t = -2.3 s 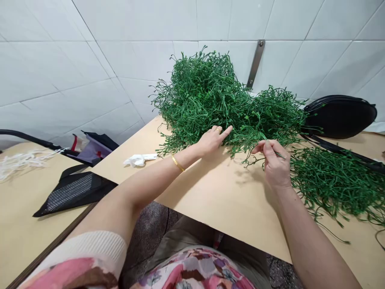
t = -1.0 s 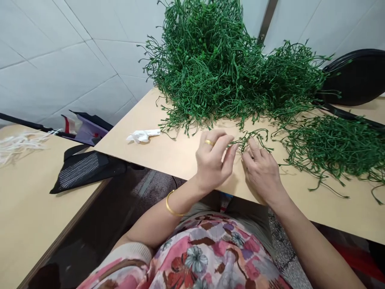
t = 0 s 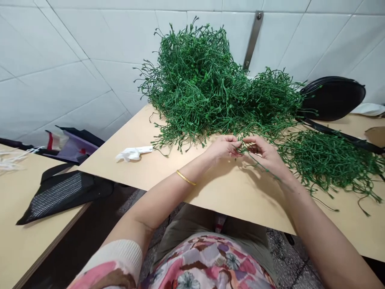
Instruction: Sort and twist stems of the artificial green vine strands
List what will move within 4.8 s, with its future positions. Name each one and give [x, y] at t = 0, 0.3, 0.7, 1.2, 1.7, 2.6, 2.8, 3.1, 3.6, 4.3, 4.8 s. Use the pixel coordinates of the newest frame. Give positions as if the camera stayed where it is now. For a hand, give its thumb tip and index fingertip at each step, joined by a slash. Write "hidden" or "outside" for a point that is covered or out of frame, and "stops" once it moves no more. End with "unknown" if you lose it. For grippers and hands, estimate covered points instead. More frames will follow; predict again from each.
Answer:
green artificial vine sprig: [247, 151] [239, 157] [241, 157] [241, 157] [239, 162] [239, 166] [239, 166] [236, 165] [237, 163] [230, 157] [233, 159]
left hand: [242, 145]/[237, 147] [239, 146]/[233, 145] [237, 145]/[231, 145] [240, 153]/[234, 147] [239, 152]/[232, 149] [239, 150]/[234, 152] [239, 148]/[234, 151] [235, 145]/[229, 146] [237, 146]/[232, 148] [233, 147]/[229, 144] [233, 145]/[232, 146]
right hand: [244, 153]/[241, 143] [252, 149]/[243, 146] [253, 151]/[247, 147] [245, 152]/[240, 153] [238, 158]/[236, 158] [242, 157]/[240, 160] [241, 158]/[240, 163] [251, 149]/[247, 153] [236, 153]/[237, 158] [297, 136]/[295, 140] [264, 152]/[254, 146]

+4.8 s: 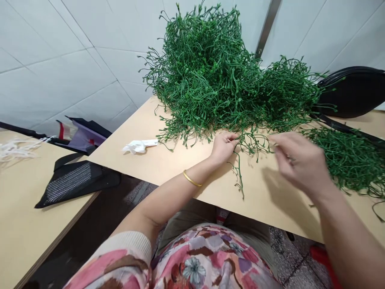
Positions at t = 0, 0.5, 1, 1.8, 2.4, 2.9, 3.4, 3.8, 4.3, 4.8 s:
green artificial vine sprig: [239, 156] [248, 159] [249, 160] [249, 161] [236, 155] [249, 157] [246, 160] stops
left hand: [240, 141]/[240, 142] [245, 145]/[242, 144] [247, 148]/[242, 145] [247, 145]/[243, 148] [239, 139]/[236, 142] [244, 139]/[239, 141] [246, 143]/[241, 145] stops
right hand: [275, 151]/[265, 143] [256, 147]/[247, 146] [250, 149]/[245, 149] [247, 150]/[244, 155] [242, 161]/[241, 168] [284, 135]/[284, 141] [249, 149]/[248, 146] [251, 151]/[246, 154] [249, 153]/[243, 144] [249, 156]/[245, 159]

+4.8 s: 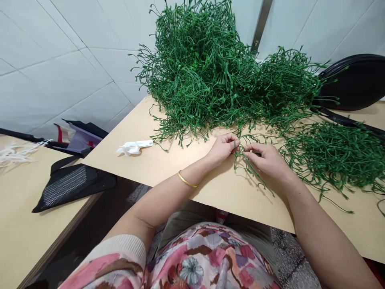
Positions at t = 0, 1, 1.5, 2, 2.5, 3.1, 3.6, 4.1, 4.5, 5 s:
green artificial vine sprig: [244, 159] [245, 161] [244, 162] [238, 162] [237, 165] [242, 157] [245, 156] stops
left hand: [242, 143]/[239, 146] [245, 149]/[244, 149] [240, 149]/[240, 153] [245, 153]/[239, 155] [243, 157]/[241, 160] [241, 141]/[234, 145] [241, 140]/[234, 144] [243, 143]/[236, 144] [243, 144]/[237, 145] [240, 151]/[240, 148]
right hand: [246, 154]/[242, 157] [246, 152]/[241, 153] [245, 153]/[245, 157] [247, 155]/[248, 162] [252, 164]/[254, 170] [244, 142]/[245, 149] [330, 126]/[325, 132] [247, 145]/[241, 142] [245, 147]/[240, 143] [246, 149]/[240, 146]

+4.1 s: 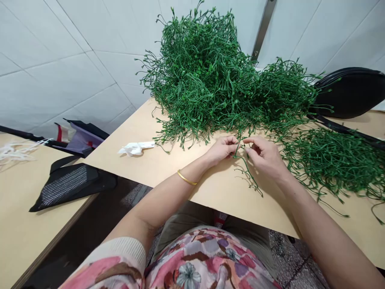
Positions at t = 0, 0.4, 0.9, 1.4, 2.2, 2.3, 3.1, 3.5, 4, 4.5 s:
left hand: [244, 146]/[237, 148] [243, 147]/[238, 148] [241, 154]/[241, 152] [241, 156]/[239, 153] [243, 157]/[240, 154] [244, 155]/[240, 154] [240, 144]/[235, 144] [237, 145]/[233, 146] [244, 148]/[239, 149] [242, 146]/[238, 148]
right hand: [247, 149]/[242, 146] [245, 150]/[240, 147] [246, 153]/[240, 149] [244, 154]/[241, 150] [243, 152]/[244, 159] [243, 152]/[244, 158] [276, 130]/[278, 138] [250, 150]/[240, 147] [244, 147]/[240, 150] [243, 150]/[242, 156]

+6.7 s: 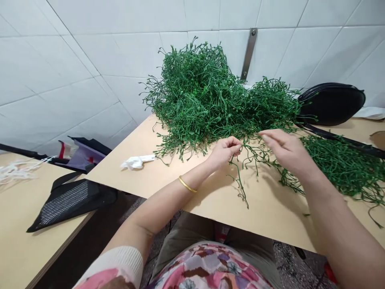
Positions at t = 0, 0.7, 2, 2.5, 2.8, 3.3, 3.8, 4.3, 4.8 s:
green artificial vine sprig: [241, 165] [240, 162] [238, 167] [238, 162] [252, 156] [241, 163] stops
left hand: [243, 148]/[241, 148] [241, 151]/[238, 154] [235, 159]/[239, 161] [233, 156]/[235, 158] [249, 159]/[246, 162] [243, 155]/[239, 157] [238, 160]/[237, 159] [240, 163]/[237, 163] [236, 161]/[237, 162]
right hand: [262, 139]/[257, 139] [241, 158]/[240, 154] [242, 160]/[243, 161] [241, 157]/[236, 157] [252, 146]/[252, 148] [241, 158]/[243, 158] [240, 164]/[240, 158] [239, 158]/[240, 160] [240, 160]/[241, 162]

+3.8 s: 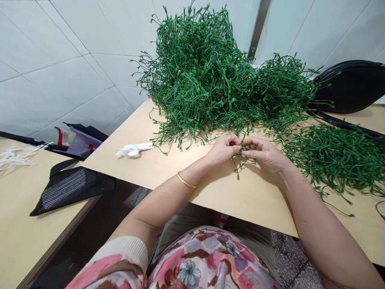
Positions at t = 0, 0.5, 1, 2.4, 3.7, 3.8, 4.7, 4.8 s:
green artificial vine sprig: [240, 156] [243, 155] [242, 154] [243, 150] [242, 147] [242, 147] [242, 152] [242, 152]
left hand: [240, 149]/[239, 149] [242, 152]/[239, 153] [238, 151]/[239, 152] [240, 140]/[231, 142] [240, 143]/[231, 143] [237, 141]/[229, 143] [236, 147]/[234, 150] [237, 147]/[235, 149]
right hand: [243, 154]/[242, 147] [241, 147]/[243, 149] [242, 149]/[243, 152] [296, 130]/[292, 132] [253, 129]/[250, 135] [267, 126]/[260, 132] [240, 146]/[241, 153] [241, 146]/[242, 154]

